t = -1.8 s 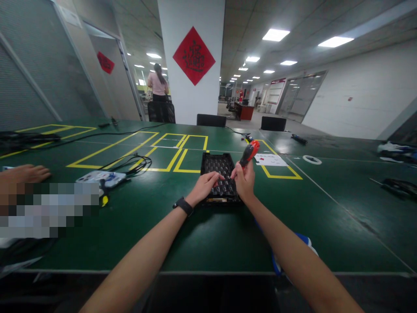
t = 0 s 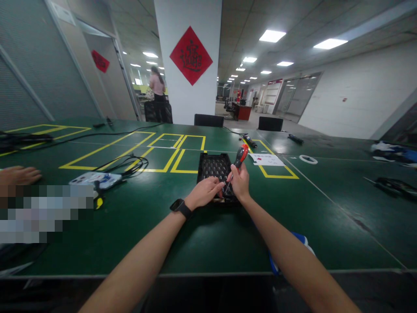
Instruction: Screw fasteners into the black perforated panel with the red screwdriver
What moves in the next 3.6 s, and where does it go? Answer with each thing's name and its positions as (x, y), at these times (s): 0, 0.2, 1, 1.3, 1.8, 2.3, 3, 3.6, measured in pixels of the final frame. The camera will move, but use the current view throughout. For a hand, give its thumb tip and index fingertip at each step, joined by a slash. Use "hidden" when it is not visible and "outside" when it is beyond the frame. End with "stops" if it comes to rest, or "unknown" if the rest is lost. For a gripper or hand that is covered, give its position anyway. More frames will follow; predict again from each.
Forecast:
red and black screwdriver: (238, 163) (240, 162) (240, 163) (238, 166) (235, 164) (234, 165) (212, 142) (184, 169)
black perforated panel: (216, 177) (216, 177) (216, 177) (216, 177) (216, 177) (216, 177) (217, 176) (251, 171)
left hand: (224, 184)/(222, 196) (226, 184)/(224, 190) (230, 192)/(226, 190) (229, 194)/(226, 192) (227, 191)/(228, 193) (228, 192)/(224, 191) (212, 169)/(215, 170) (182, 181)/(181, 182)
right hand: (234, 166)/(233, 167) (236, 165)/(235, 167) (235, 167)/(231, 169) (233, 169)/(231, 170) (232, 171)/(228, 168) (230, 172)/(228, 167) (236, 165)/(233, 164) (269, 170)/(270, 168)

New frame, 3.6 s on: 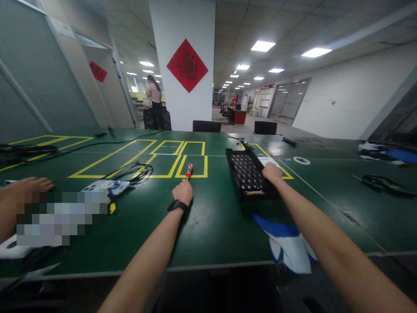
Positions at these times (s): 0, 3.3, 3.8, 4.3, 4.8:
red and black screwdriver: (189, 174) (193, 177) (197, 179) (202, 178) (202, 178)
black perforated panel: (250, 173) (297, 190) stops
small brass metal latch: (255, 193) (255, 193) (274, 200) (296, 208) (319, 216)
left hand: (188, 185)/(187, 186) (194, 184)/(192, 189) (203, 187)/(199, 193) stops
right hand: (265, 172)/(266, 170) (316, 204)/(321, 207) unknown

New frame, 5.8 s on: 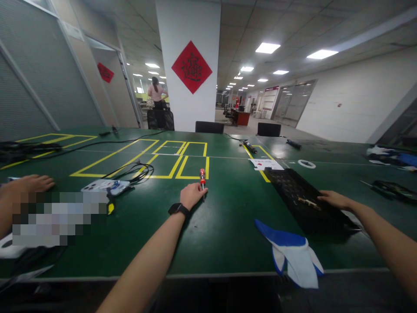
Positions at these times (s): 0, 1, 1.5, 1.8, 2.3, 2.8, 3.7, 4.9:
red and black screwdriver: (203, 180) (200, 171) (211, 171) (209, 170) (211, 163) (225, 169) (247, 178) (247, 178)
black perforated panel: (302, 197) (220, 188) stops
small brass metal latch: (309, 203) (309, 203) (309, 203) (309, 203) (309, 203) (309, 203) (223, 191) (220, 188)
blue and white work glove: (293, 253) (293, 253) (293, 253) (297, 251) (315, 249) stops
left hand: (206, 189)/(201, 193) (198, 179)/(196, 187) (206, 182)/(203, 189) (206, 182)/(203, 189) (209, 178)/(205, 186) (215, 178)/(214, 171) (202, 183)/(203, 173) (203, 184)/(206, 176)
right hand: (319, 195)/(316, 197) (241, 174)/(240, 177) (246, 185)/(245, 191) (285, 237)/(282, 231) (266, 204)/(267, 198) unknown

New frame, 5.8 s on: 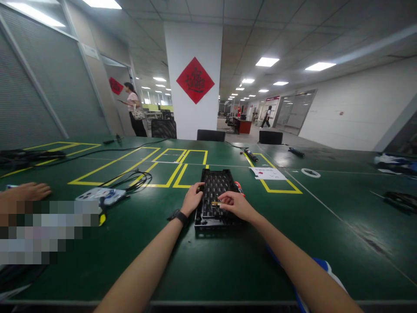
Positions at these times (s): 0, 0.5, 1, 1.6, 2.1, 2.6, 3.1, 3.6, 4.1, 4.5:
small brass metal latch: (217, 204) (213, 220) (213, 215) (212, 218) (211, 224) stops
right hand: (220, 207)/(219, 201) (219, 217)/(216, 216) (220, 216)/(217, 214) (219, 220)/(214, 217) (218, 223)/(214, 221) stops

